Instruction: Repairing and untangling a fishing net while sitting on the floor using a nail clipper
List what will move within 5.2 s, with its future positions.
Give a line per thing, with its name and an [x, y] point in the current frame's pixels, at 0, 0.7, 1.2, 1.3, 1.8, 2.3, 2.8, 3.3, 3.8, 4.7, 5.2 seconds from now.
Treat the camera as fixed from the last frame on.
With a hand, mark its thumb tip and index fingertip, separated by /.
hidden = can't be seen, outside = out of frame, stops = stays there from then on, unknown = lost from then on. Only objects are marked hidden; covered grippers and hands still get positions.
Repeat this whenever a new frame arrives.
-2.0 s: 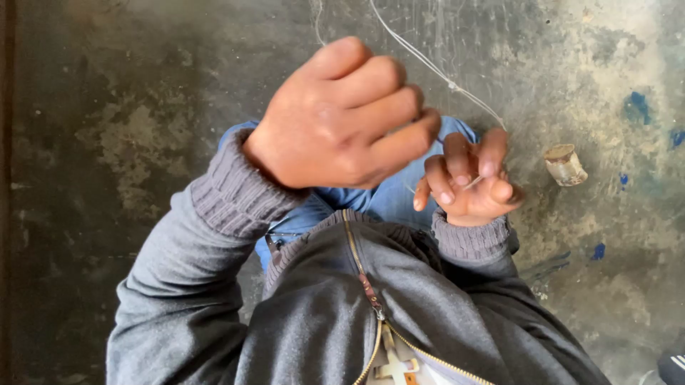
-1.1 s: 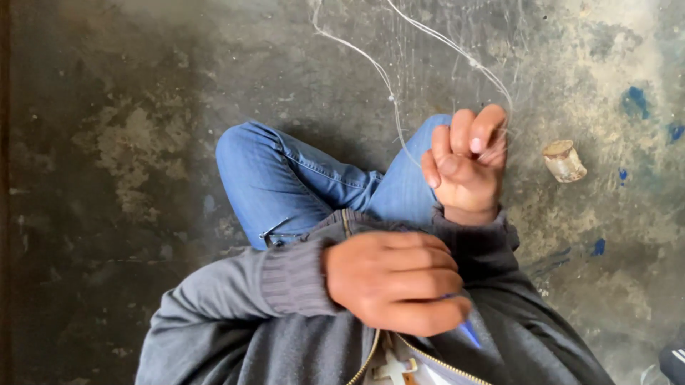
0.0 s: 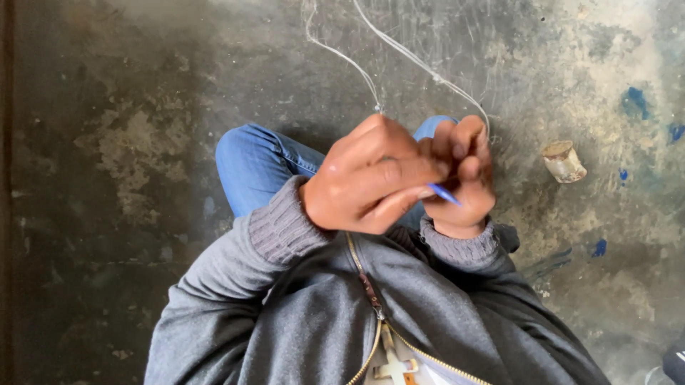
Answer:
blue netting needle: [437, 189] [389, 258] [402, 265] [405, 266] [449, 281] [551, 304] [404, 128] [461, 155] [253, 367] [379, 138] [435, 162]
clear fishing net with white cord: [425, 73] [441, 76] [443, 76] [445, 76] [440, 76] [463, 64] [434, 61] [431, 67] [437, 66] [444, 64] [426, 68]
left hand: [426, 190]/[441, 173] [388, 255]/[405, 249] [396, 261]/[415, 258] [398, 263]/[416, 259] [439, 274]/[456, 271] [527, 283]/[532, 288] [394, 131]/[386, 114] [444, 163]/[449, 127] [271, 350]/[295, 343] [351, 132]/[372, 115] [418, 158]/[429, 135]
right hand: [480, 165]/[460, 155] [504, 167]/[484, 163] [502, 171]/[481, 166] [500, 171]/[481, 166] [469, 169]/[478, 160] [460, 128]/[483, 136] [468, 136]/[482, 141] [482, 129]/[471, 139] [429, 159]/[473, 145] [445, 137]/[467, 136] [436, 161]/[454, 150]

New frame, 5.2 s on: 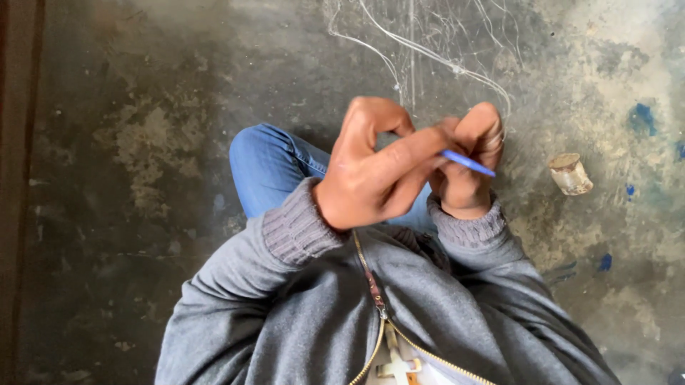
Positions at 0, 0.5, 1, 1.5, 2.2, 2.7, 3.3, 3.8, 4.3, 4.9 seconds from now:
blue netting needle: [452, 156] [396, 314] [424, 156] [453, 161] [530, 248] [437, 118] [402, 45] [388, 66] [410, 173] [436, 170]
clear fishing net with white cord: [444, 68] [452, 73] [456, 74] [440, 76] [464, 78] [441, 78] [438, 78] [443, 80] [449, 77] [438, 81]
left hand: [436, 153]/[447, 130] [402, 297]/[415, 290] [407, 160]/[413, 146] [447, 160]/[460, 146] [512, 249]/[530, 238] [419, 111]/[432, 106] [390, 20]/[401, 22] [375, 27]/[384, 25] [402, 173]/[406, 176] [411, 162]/[434, 154]
right hand: [451, 158]/[468, 149] [492, 134]/[487, 139] [544, 123]/[515, 133] [480, 145]/[484, 143] [430, 148]/[474, 146] [479, 145]/[483, 145] [448, 156]/[464, 149] [424, 165]/[461, 152] [502, 183]/[469, 148] [504, 187]/[464, 159]

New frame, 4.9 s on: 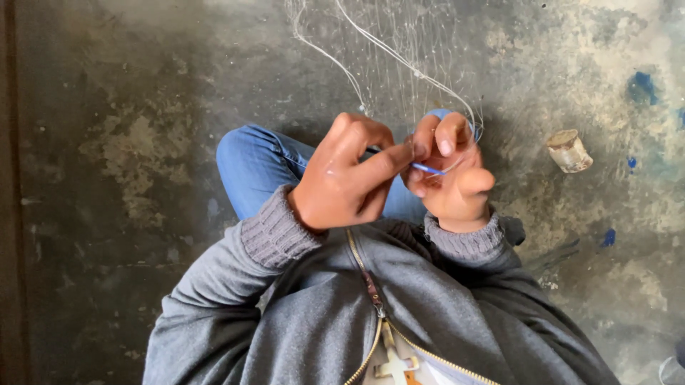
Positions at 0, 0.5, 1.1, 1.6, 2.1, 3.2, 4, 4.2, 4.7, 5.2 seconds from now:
blue netting needle: [417, 167] [429, 333] [396, 174] [391, 178] [410, 102] [395, 151] [409, 133] [416, 164] [399, 241] [405, 239]
clear fishing net with white cord: [412, 73] [414, 72] [405, 70] [407, 66] [436, 63] [440, 63] [436, 61] [435, 61] [424, 68] [424, 69]
left hand: [391, 159]/[414, 150] [424, 316]/[436, 312] [387, 176]/[399, 165] [390, 178]/[394, 173] [388, 99]/[396, 90] [379, 160]/[385, 139] [404, 133]/[397, 127] [407, 167]/[409, 150] [400, 261]/[412, 265] [403, 249]/[419, 253]
right hand: [486, 182]/[447, 152] [452, 157]/[457, 141] [455, 152]/[465, 135] [478, 138]/[485, 127] [484, 166]/[493, 158] [469, 169]/[476, 147] [461, 188]/[475, 159] [473, 186]/[475, 156] [480, 147]/[480, 141] [473, 165]/[474, 154]

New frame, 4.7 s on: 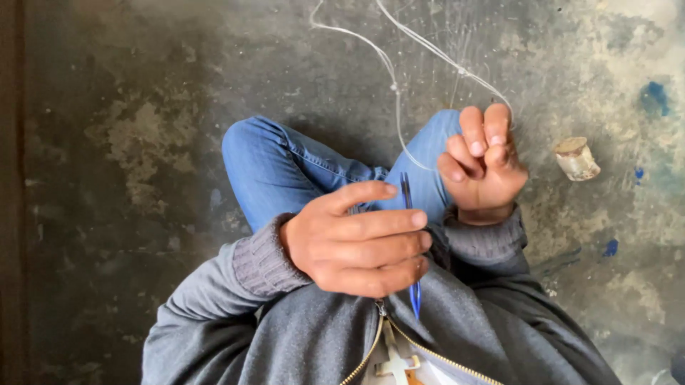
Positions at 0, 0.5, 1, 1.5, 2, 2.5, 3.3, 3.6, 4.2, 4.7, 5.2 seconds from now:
blue netting needle: [411, 246] [416, 243] [437, 269] [510, 278] [409, 115] [437, 146] [377, 282] [399, 172] [397, 191] [381, 175] [467, 254]
clear fishing net with white cord: [444, 71] [443, 71] [441, 63] [466, 59] [444, 50] [421, 57] [428, 59] [417, 68] [380, 65] [411, 63] [405, 73]
left hand: [412, 266]/[424, 271] [414, 254]/[430, 258] [440, 281]/[451, 281] [493, 265]/[505, 253] [369, 109]/[402, 95] [426, 157]/[433, 114] [378, 241]/[359, 236] [392, 172]/[407, 171] [392, 194]/[405, 184] [381, 179]/[392, 169] [423, 269]/[466, 238]
right hand: [497, 153]/[496, 148] [487, 171]/[488, 160] [453, 153]/[481, 149] [441, 169]/[489, 164] [467, 130]/[486, 137] [446, 145]/[465, 142] [475, 145]/[474, 148] [471, 120]/[467, 128] [429, 122]/[412, 126] [476, 119]/[460, 119] [439, 168]/[442, 147]

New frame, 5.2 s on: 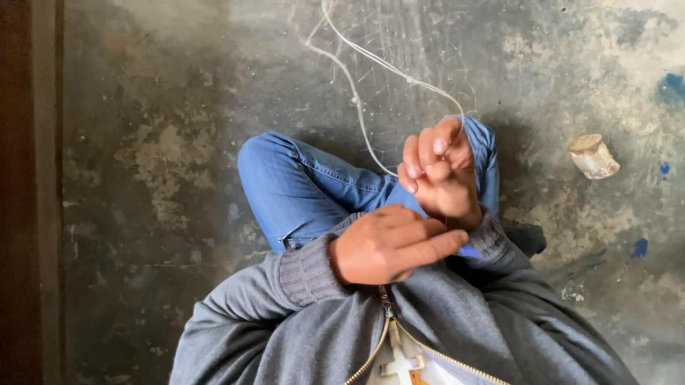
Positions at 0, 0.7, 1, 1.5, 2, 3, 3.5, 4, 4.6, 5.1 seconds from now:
blue netting needle: [466, 251] [420, 162] [411, 166] [342, 268] [377, 205] [372, 200] [361, 193] [445, 246] [446, 221] [431, 144]
clear fishing net with white cord: [398, 81] [428, 77] [417, 77] [425, 77] [428, 80] [413, 84] [425, 80] [440, 73] [443, 69] [438, 72]
left hand: [423, 267]/[466, 236] [408, 166]/[412, 158] [412, 171]/[418, 160] [361, 265]/[375, 255] [384, 210]/[392, 198] [388, 209]/[404, 208] [386, 209]/[400, 207] [447, 244]/[473, 242] [436, 239]/[465, 214] [403, 145]/[421, 131]
right hand: [437, 169]/[440, 149] [482, 188]/[462, 166] [491, 181]/[459, 168] [451, 142]/[439, 144] [476, 142]/[464, 157] [444, 153]/[434, 146] [479, 149]/[466, 152] [419, 156]/[455, 151] [447, 146]/[438, 151] [478, 135]/[465, 165]

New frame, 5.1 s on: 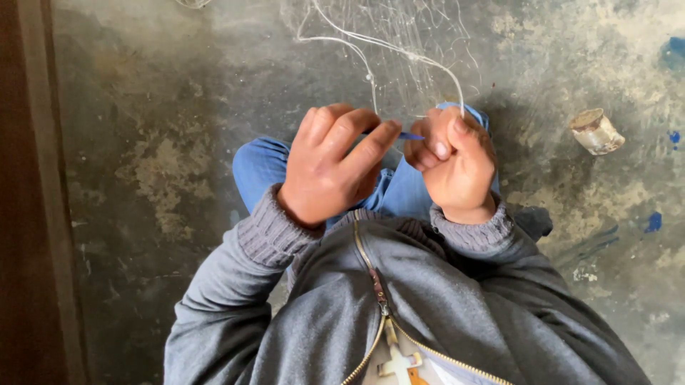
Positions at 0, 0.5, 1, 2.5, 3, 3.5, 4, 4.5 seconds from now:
blue netting needle: [406, 136] [441, 158] [344, 174] [403, 171] [351, 223] [388, 186] [387, 151] [300, 341]
clear fishing net with white cord: [409, 62] [387, 69] [391, 67] [370, 75] [385, 72] [379, 71] [370, 76] [380, 71]
left hand: [377, 140]/[395, 124] [420, 157]/[429, 145] [348, 186]/[344, 167] [416, 191]/[426, 209] [374, 227]/[384, 215] [359, 194]/[386, 157] [367, 156]/[370, 144] [297, 334]/[319, 317]
right hand: [455, 123]/[446, 154] [436, 130]/[435, 151] [437, 119]/[431, 144] [411, 151]/[408, 157] [422, 165]/[423, 150] [399, 136]/[402, 162] [415, 141]/[416, 166] [429, 139]/[419, 149]

